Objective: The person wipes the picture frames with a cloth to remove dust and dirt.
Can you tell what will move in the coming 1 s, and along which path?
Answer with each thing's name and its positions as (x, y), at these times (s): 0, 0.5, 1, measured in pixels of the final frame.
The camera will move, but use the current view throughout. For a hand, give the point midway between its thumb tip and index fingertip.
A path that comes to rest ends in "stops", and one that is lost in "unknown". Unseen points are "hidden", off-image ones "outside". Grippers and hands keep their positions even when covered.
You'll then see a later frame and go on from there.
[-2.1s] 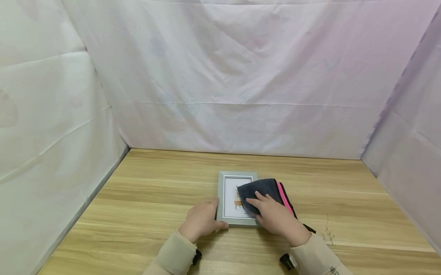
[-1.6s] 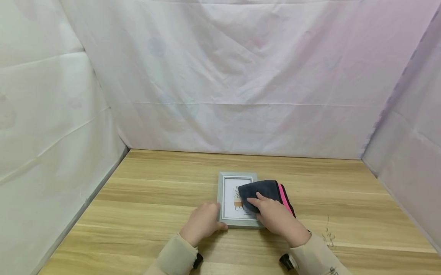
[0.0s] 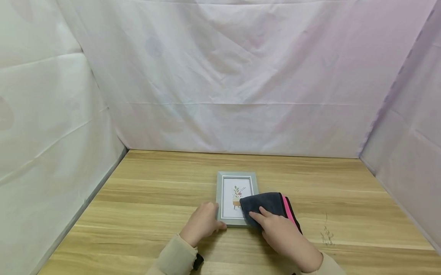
dark gray cloth with pink stripe: (269, 209) (268, 207) (267, 200)
right hand: (257, 223) (256, 220) (255, 212)

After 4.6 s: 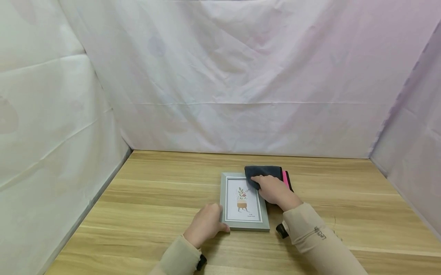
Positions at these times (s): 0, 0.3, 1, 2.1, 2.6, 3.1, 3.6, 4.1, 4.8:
dark gray cloth with pink stripe: (267, 179) (268, 181) (269, 188) (271, 197) (272, 200) (273, 203) (274, 207) (274, 209) (276, 216)
right hand: (256, 185) (255, 188) (257, 196) (258, 207) (258, 212) (260, 216) (260, 220) (261, 223) (261, 232)

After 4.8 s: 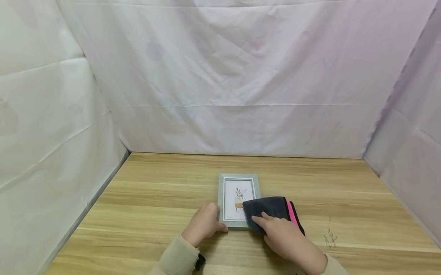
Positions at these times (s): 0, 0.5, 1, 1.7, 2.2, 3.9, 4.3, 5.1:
dark gray cloth with pink stripe: (272, 215) (273, 218) (272, 215) (270, 210) (270, 205) (267, 192) (266, 189) (265, 183)
right hand: (258, 231) (259, 234) (259, 228) (258, 222) (257, 216) (255, 199) (254, 196) (254, 188)

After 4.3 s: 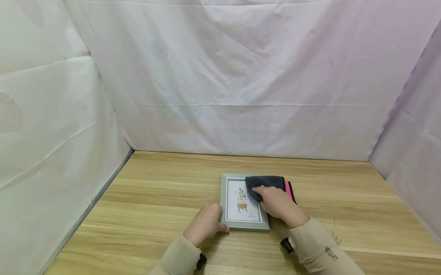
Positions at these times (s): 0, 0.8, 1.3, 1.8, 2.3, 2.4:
dark gray cloth with pink stripe: (269, 190) (268, 184) (268, 181) (267, 178) (267, 177) hidden
right hand: (257, 197) (257, 189) (256, 185) (256, 182) (256, 179) unknown

